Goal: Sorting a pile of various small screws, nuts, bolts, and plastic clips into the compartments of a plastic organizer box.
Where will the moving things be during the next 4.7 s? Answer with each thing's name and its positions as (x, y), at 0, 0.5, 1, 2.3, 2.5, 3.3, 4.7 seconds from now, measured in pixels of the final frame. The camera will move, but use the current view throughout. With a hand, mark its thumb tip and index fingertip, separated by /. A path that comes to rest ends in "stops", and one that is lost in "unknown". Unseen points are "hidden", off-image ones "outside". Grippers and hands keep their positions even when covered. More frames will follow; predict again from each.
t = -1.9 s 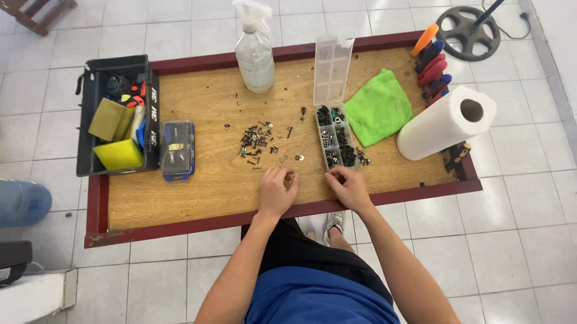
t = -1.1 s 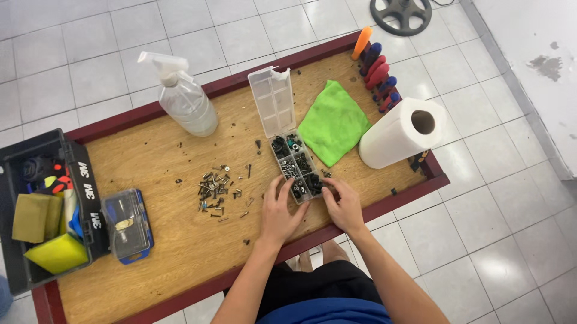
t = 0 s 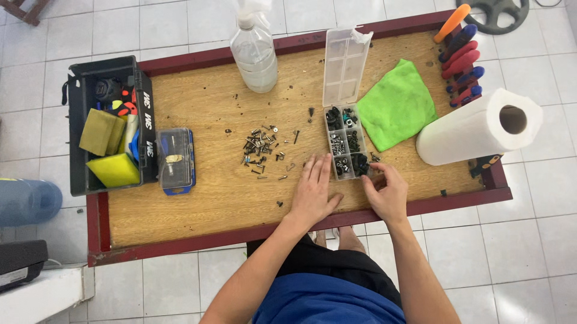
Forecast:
black plastic push clip: (311, 112) (311, 112) (311, 112) (311, 112) (311, 112) hidden (350, 181)
left hand: (341, 197)/(331, 155) (313, 180)/(310, 170) (266, 148)/(265, 143) (340, 190)/(341, 185) (335, 185)/(336, 182) (313, 113)/(311, 103) (346, 184)/(348, 173)
right hand: (364, 177)/(370, 165) (366, 177)/(375, 161) (376, 175)/(383, 165) (350, 165)/(351, 158) (362, 131)/(365, 126) (376, 158)/(372, 158) (351, 186)/(354, 176)

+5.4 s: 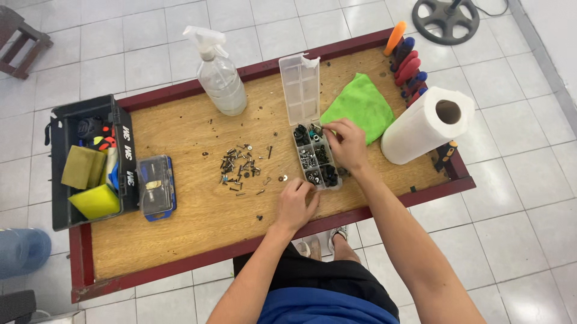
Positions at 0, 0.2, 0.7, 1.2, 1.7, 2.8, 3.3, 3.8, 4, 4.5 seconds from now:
small black plastic clip: (260, 217) (260, 217) (260, 217) (260, 217) (261, 217) (312, 216) (312, 214) stops
left hand: (318, 195)/(314, 192) (319, 198)/(315, 197) (315, 197)/(315, 195) (282, 198)/(282, 200) (257, 222)/(240, 219) (313, 216)/(313, 209) (309, 214)/(311, 208) stops
right hand: (324, 128)/(322, 125) (327, 131)/(321, 129) (359, 166)/(356, 162) (343, 169)/(341, 167) (349, 167)/(342, 170) (316, 220)/(315, 207) (316, 215)/(313, 211) (316, 212)/(311, 208) (316, 212)/(312, 209) (312, 215)/(313, 205)

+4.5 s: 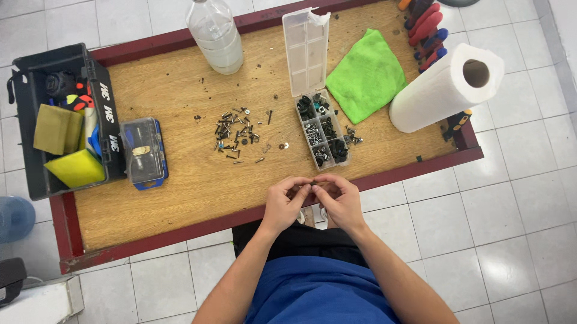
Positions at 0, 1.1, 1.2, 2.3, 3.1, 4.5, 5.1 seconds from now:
small black plastic clip: (312, 184) (344, 131) (340, 127) (334, 113) stops
thin metal screw: (238, 162) (238, 162) (238, 162) (238, 162) (264, 172) hidden hidden
left hand: (311, 186)/(313, 182) (310, 186)/(312, 185) (309, 187)/(311, 184) (228, 170)/(224, 162) (262, 178)/(261, 175) (261, 169)/(260, 165) (260, 164)/(260, 161)
right hand: (314, 187)/(315, 176) (347, 133)/(348, 127) (343, 130)/(344, 124) (348, 145)/(346, 139) (325, 160)/(321, 156) (365, 140)/(365, 135) (363, 136)/(364, 132)

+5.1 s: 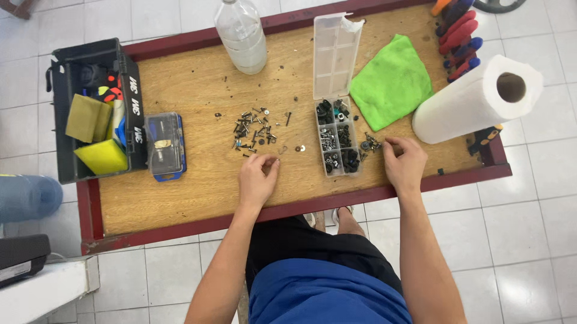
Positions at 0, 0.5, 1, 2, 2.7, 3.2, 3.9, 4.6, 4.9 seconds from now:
short silver screw: (283, 160) (287, 161) (321, 176) hidden hidden hidden hidden hidden hidden
long black screw: (247, 156) (247, 156) (247, 156) (247, 156) (247, 156) (285, 172) (306, 177) (311, 183) hidden
left hand: (278, 163)/(278, 160) (287, 163)/(288, 160) (321, 181)/(321, 172) (307, 182)/(306, 177) (244, 162)/(241, 154) (281, 174)/(282, 170) (301, 175)/(302, 174) (311, 183)/(311, 182) (316, 180)/(315, 177)
right hand: (384, 142)/(386, 138) (373, 150)/(373, 145) (323, 181)/(321, 177) (389, 148)/(390, 143) (375, 156)/(373, 152) (303, 191)/(302, 182) (307, 183)/(307, 178) (315, 180)/(312, 178) (315, 181)/(312, 181)

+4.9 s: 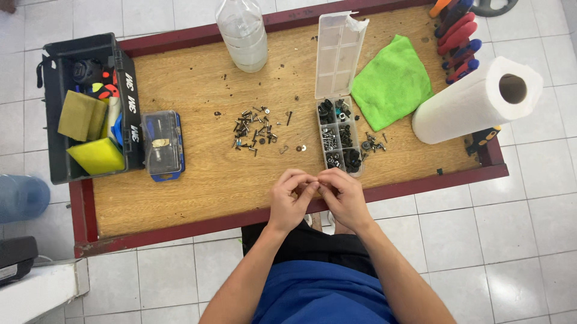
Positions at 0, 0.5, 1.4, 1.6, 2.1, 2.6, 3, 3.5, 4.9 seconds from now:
small shiny silver fastener: hidden hidden hidden hidden hidden (280, 168) (304, 176) (317, 172) hidden
left hand: (317, 182)/(316, 179) (319, 181)/(322, 170) (309, 184)/(307, 177) (259, 167)/(255, 161) (259, 156)/(258, 149) (283, 170)/(279, 157) (308, 179)/(305, 166) (305, 168)/(304, 164) (267, 156)/(262, 154)
right hand: (316, 183)/(313, 182) (323, 174)/(320, 172) (316, 170)/(317, 170) (306, 191)/(306, 190) (298, 184)/(297, 183) (298, 187)/(297, 184) (304, 179)/(303, 174) (316, 173)/(317, 174) (297, 185)/(296, 185)

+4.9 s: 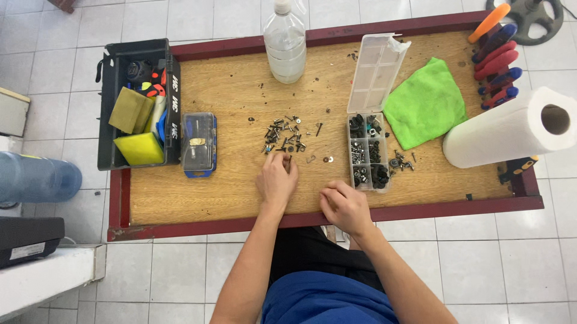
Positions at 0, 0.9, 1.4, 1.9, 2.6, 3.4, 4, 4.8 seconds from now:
left hand: (294, 163)/(289, 161) (328, 183)/(328, 181) (329, 185)/(330, 179) (332, 184)/(334, 181) (332, 182)/(334, 179) (323, 178)/(323, 175) (298, 151)/(297, 149) (308, 168)/(306, 167)
right hand: (322, 193)/(321, 193) (334, 186)/(334, 180) (336, 184)/(334, 180) (334, 184)/(334, 181) (337, 185)/(336, 181) (327, 184)/(324, 179) (323, 189)/(320, 186) (322, 190)/(318, 187)

